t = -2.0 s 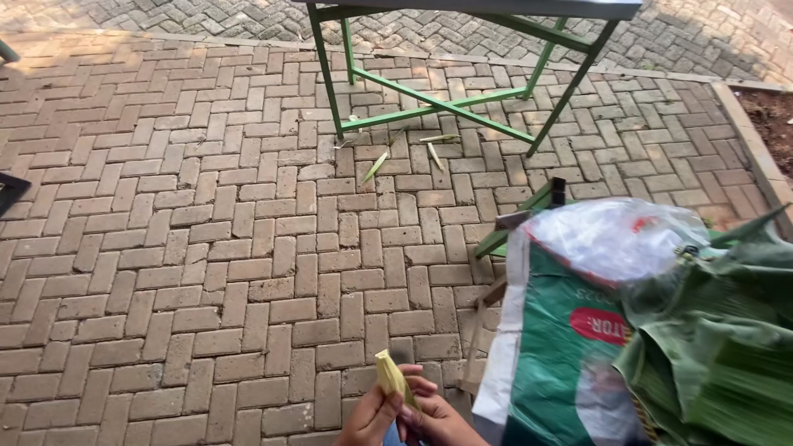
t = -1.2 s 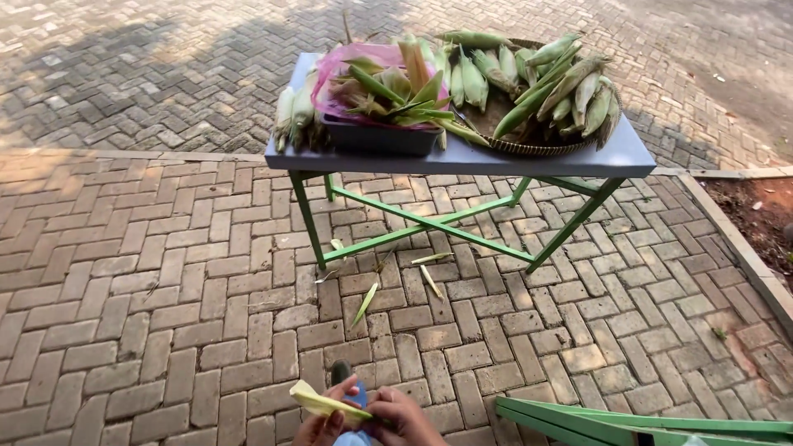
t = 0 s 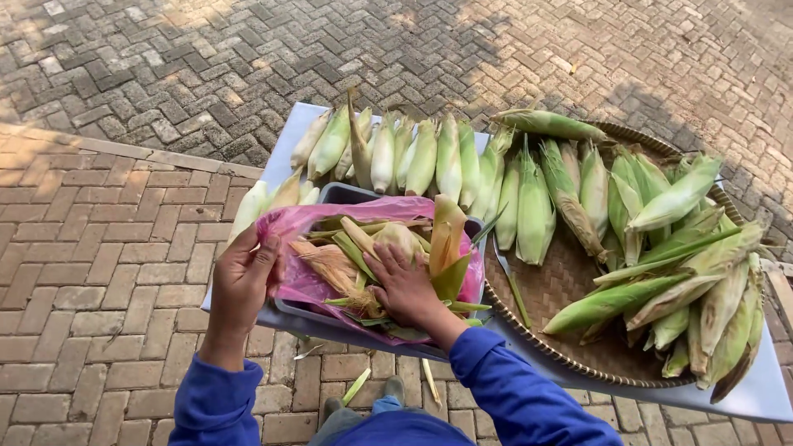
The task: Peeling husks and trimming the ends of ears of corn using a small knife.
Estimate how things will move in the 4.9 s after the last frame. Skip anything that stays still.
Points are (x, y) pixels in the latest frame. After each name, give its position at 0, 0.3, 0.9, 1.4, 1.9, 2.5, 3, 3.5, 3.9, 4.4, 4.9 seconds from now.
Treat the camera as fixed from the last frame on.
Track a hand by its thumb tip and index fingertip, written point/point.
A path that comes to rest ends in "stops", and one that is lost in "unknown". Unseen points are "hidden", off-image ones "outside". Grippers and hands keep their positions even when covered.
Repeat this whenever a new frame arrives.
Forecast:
pink plastic bag of husks: (369, 266) (360, 269) (337, 289) stops
small knife: (511, 280) (511, 280) (511, 280) (492, 277) (525, 310) (640, 321) (679, 339) (679, 343) (791, 355) outside outside
large green ear of corn: (677, 198) (677, 198) (677, 198) (677, 198) (677, 198) (677, 198) (677, 198) (677, 198) (677, 198) (655, 196) (657, 259)
left hand: (273, 239)/(284, 233) (252, 262)/(238, 251) (184, 340)/(200, 330) (395, 386)/(410, 365) (471, 435)/(491, 417) (495, 406)/(519, 369) (596, 323)/(588, 303) (594, 327)/(584, 305) (654, 277)/(651, 259) (636, 218)/(609, 195) (634, 249)/(607, 227)
right hand: (371, 290)/(367, 253) (360, 306)/(369, 253) (508, 313)/(510, 307) (486, 294)/(489, 282) (504, 329)/(499, 311) (585, 322)/(577, 329) (608, 340)/(604, 361) (606, 337)/(602, 363) (682, 353)/(674, 373) (741, 410)/(718, 406) (693, 336)/(727, 317)

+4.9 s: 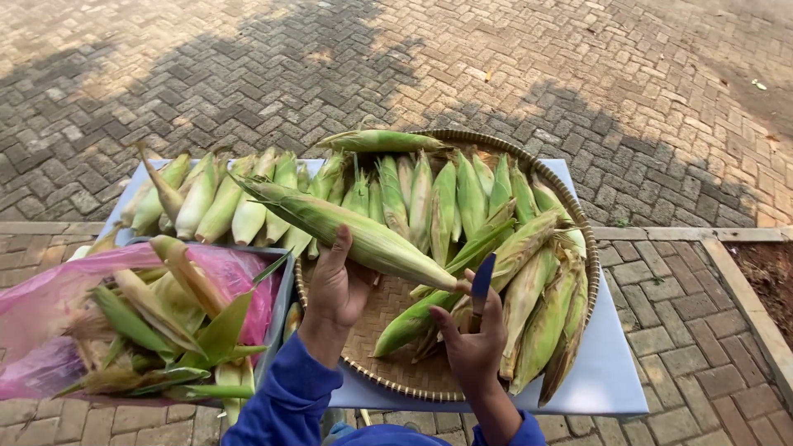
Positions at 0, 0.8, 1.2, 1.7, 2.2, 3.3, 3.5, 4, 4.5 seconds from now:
small knife: (478, 297) (448, 287) (449, 263) (318, 269) (306, 279) (325, 252) (328, 257) (348, 269) (354, 287)
large green ear of corn: (357, 238) (327, 325) (343, 288) (271, 294) (247, 314) (256, 298) (261, 303) (293, 318) (312, 339)
left hand: (340, 231)/(347, 213) (354, 344)/(342, 277) (384, 303)/(382, 245) (308, 284)/(295, 245) (295, 310)/(277, 285) (313, 282)/(300, 253) (314, 282)/(304, 253) (340, 297)/(328, 281) (350, 322)/(333, 294)
right hand: (431, 311)/(459, 286) (418, 302)/(413, 304) (458, 294)/(452, 258) (340, 290)/(348, 236) (314, 292)/(319, 250) (333, 267)/(338, 238) (333, 271)/(342, 240) (354, 286)/(354, 282) (369, 306)/(373, 298)

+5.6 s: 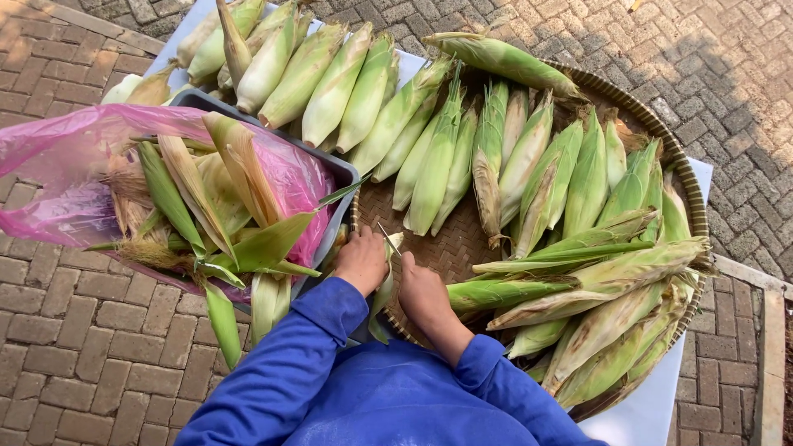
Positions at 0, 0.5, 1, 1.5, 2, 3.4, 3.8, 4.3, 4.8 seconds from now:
small knife: (392, 243) (391, 242) (397, 251) (389, 239) (397, 252) (395, 249) (392, 246) (406, 248) (394, 244)
large green ear of corn: (372, 263) (371, 265) (375, 263) (375, 263) (374, 258) (376, 248) (374, 239) (383, 243) (376, 242)
right hand: (409, 277)/(409, 268) (405, 271)/(406, 265) (402, 271)/(405, 270) (400, 263)/(400, 260) (404, 277)/(404, 272) (409, 277)/(409, 274) (399, 272)/(401, 268) (415, 274)/(418, 274) (404, 269)/(409, 268)

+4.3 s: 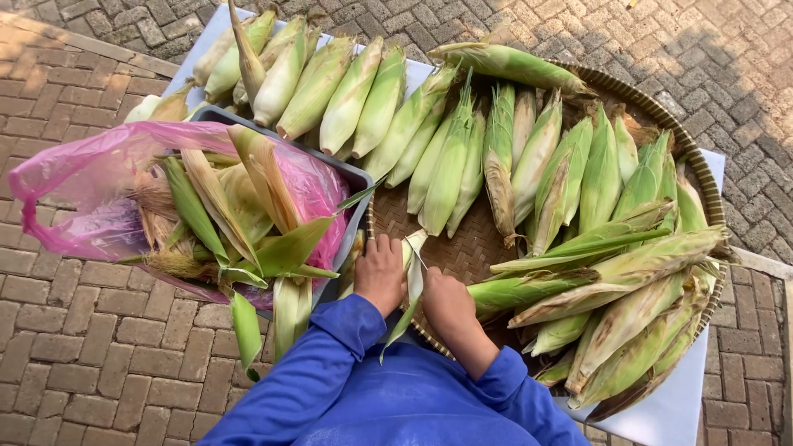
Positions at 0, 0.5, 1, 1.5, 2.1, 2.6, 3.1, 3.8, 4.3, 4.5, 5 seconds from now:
small knife: (420, 260) (407, 257) (406, 258) (407, 256) (403, 251) (408, 254) (410, 260) (427, 278) (430, 277) (428, 273) (417, 274)
large green ear of corn: (396, 256) (390, 256) (386, 251) (390, 253) (392, 260) (389, 256) (389, 256) (398, 271) (400, 271) (406, 272) (383, 295)
left hand: (401, 278)/(390, 254) (394, 277)/(386, 254) (394, 272)/(385, 255) (396, 273)/(386, 257) (402, 282)/(391, 263) (400, 272)/(387, 257) (397, 269)/(385, 255) (418, 282)/(408, 255) (424, 280)/(415, 255) (424, 278)/(407, 271) (409, 285)/(390, 276)
right hand: (430, 285)/(433, 284) (419, 280)/(423, 280) (421, 282)/(420, 278) (420, 280)/(418, 278) (422, 280)/(420, 279) (426, 280)/(425, 280) (421, 280)/(428, 276) (443, 300)/(446, 298) (446, 303)/(454, 303) (441, 303)/(450, 306) (430, 296)/(437, 299)

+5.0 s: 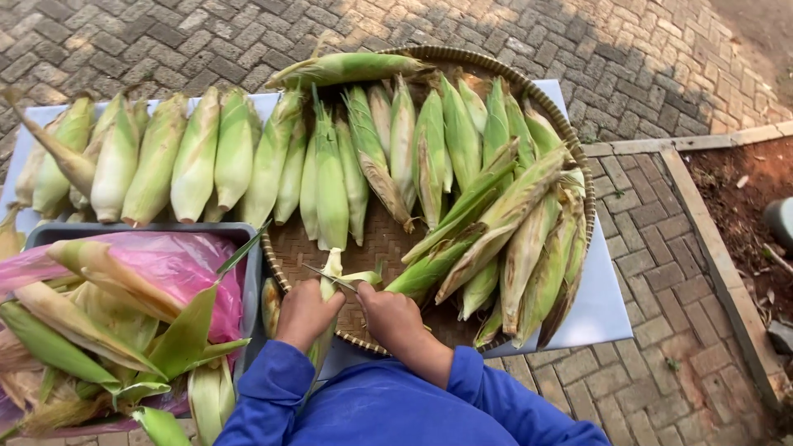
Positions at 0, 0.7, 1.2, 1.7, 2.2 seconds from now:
pink plastic bag of husks: (118, 322) (118, 322) (118, 322) (118, 322) (118, 351)
small knife: (341, 282) (358, 282) (380, 304) (308, 294) hidden
large green ear of corn: (320, 316) (352, 307) (332, 304) outside outside
left hand: (340, 295)/(320, 295) (374, 304)/(353, 300) (364, 308)/(341, 291) outside outside
right hand: (361, 298)/(369, 297) (386, 312)/(389, 310) (391, 319)/(393, 316) (316, 328)/(310, 320) (259, 409)/(237, 409)

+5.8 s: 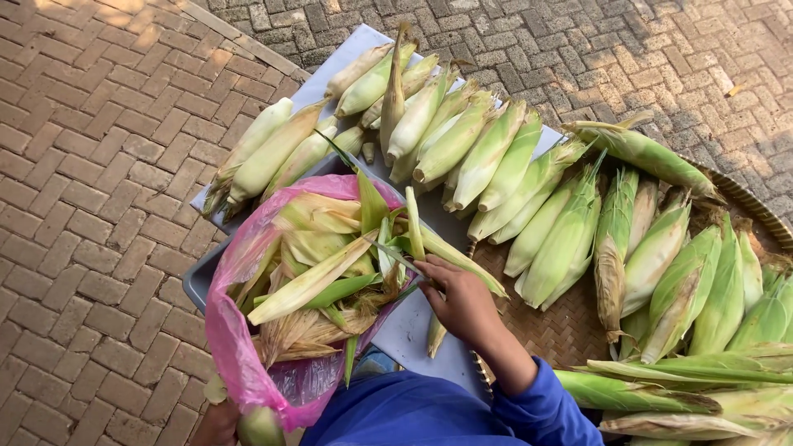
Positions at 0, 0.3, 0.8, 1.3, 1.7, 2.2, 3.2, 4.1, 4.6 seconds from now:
pink plastic bag of husks: (310, 291) (324, 273) (328, 277) (324, 271) (329, 281) (316, 290) (311, 287) (295, 260) (295, 260)
small knife: (406, 261) (309, 274) (311, 277) (417, 240) (439, 239) (291, 261) (398, 139) (399, 326) (594, 247)
large green ear of corn: (258, 425) (280, 409) (223, 431) (274, 422) (279, 439) outside outside (157, 443) (244, 439)
tiny yellowish ear of corn: (437, 331) (437, 331) (437, 331) (437, 331) (437, 331) (437, 331) (437, 331) (425, 307) (572, 266)
left hand: (258, 436)/(264, 419) (278, 379)/(284, 366) (221, 403)/(229, 376) (296, 401)/(298, 328) (301, 430)/(296, 316) outside/(233, 341) outside/(223, 337) outside/(191, 427) (276, 440)/(278, 420)
right hand: (423, 288)/(417, 262) (341, 290)/(325, 272) (332, 305)/(317, 287) (454, 248)/(438, 223) (472, 239)/(461, 220) (321, 276)/(321, 264) (409, 160)/(411, 156) (425, 314)/(411, 307) (556, 252)/(555, 250)

